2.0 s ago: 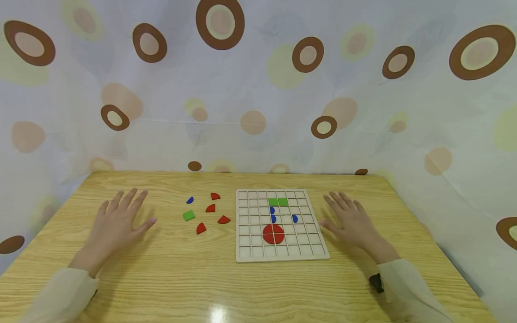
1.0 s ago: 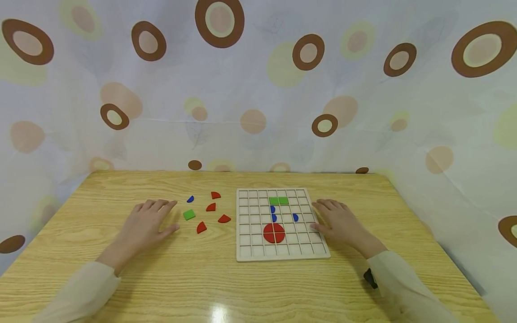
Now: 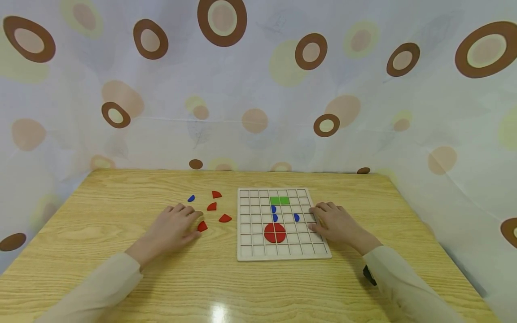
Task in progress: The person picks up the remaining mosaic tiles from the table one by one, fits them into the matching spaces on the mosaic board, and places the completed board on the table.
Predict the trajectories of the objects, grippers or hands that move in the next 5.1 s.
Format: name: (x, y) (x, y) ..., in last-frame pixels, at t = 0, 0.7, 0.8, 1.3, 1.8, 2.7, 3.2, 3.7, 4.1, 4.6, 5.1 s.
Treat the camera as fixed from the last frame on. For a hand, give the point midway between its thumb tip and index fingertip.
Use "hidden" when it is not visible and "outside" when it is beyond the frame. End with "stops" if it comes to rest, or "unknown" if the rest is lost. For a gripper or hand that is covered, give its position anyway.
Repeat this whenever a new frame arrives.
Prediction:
red quarter-circle tile: (203, 226) (203, 226) (203, 226) (202, 226) (201, 225) (208, 222) (217, 218) (233, 221) (251, 225) (273, 223) (288, 221)
left hand: (210, 221) (213, 224) (213, 225) (213, 226) (212, 226) (219, 220) (228, 218) (244, 220) (260, 223) (281, 221) (295, 219)

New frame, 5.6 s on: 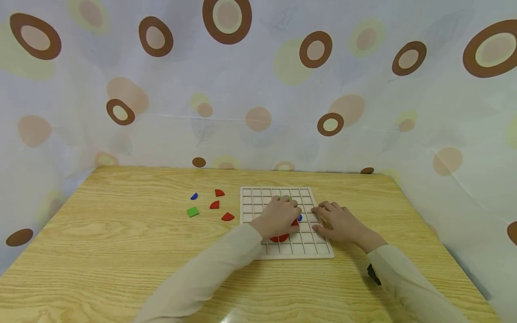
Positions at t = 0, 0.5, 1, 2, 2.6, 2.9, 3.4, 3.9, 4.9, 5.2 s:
left hand: (302, 220) (303, 221) (303, 221) (299, 226) (294, 223) (288, 220) (270, 214) (250, 211) (235, 215) (235, 216)

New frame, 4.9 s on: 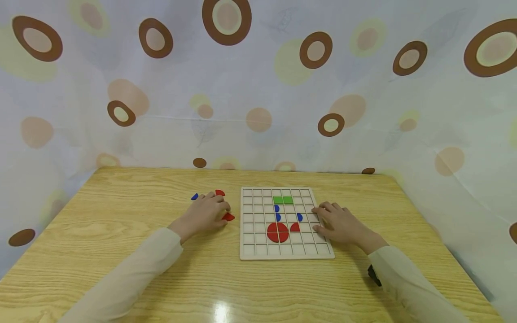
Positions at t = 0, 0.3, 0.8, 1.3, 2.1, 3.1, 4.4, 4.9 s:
red quarter-circle tile: (229, 217) (229, 217) (228, 217) (229, 216) (240, 215) (272, 227) (307, 236) (307, 236)
left hand: (235, 215) (236, 216) (235, 216) (235, 215) (245, 214) (280, 225) (309, 233) (312, 232)

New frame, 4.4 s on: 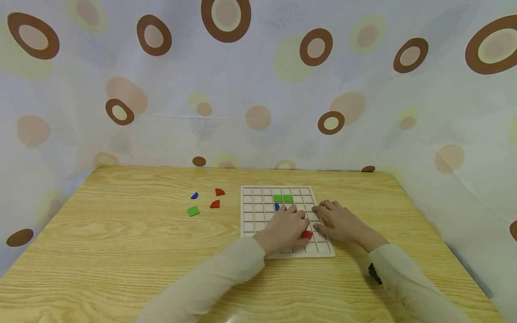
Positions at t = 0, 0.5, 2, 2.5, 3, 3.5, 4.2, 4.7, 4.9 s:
left hand: (309, 232) (312, 230) (311, 232) (311, 231) (308, 231) (304, 225) (287, 217) (256, 203) (245, 199)

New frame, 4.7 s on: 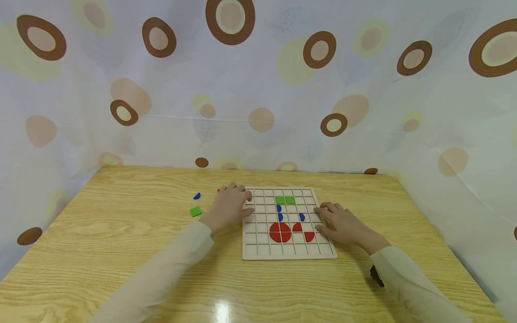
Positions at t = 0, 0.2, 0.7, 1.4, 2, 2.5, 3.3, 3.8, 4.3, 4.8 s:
red quarter-circle tile: hidden hidden hidden (218, 204) (218, 204) (221, 203) (238, 208) (256, 215) (275, 220) (292, 225)
left hand: (258, 204) (247, 200) (231, 197) (228, 204) (228, 204) (230, 203) (247, 207) (264, 213) (283, 219) (300, 223)

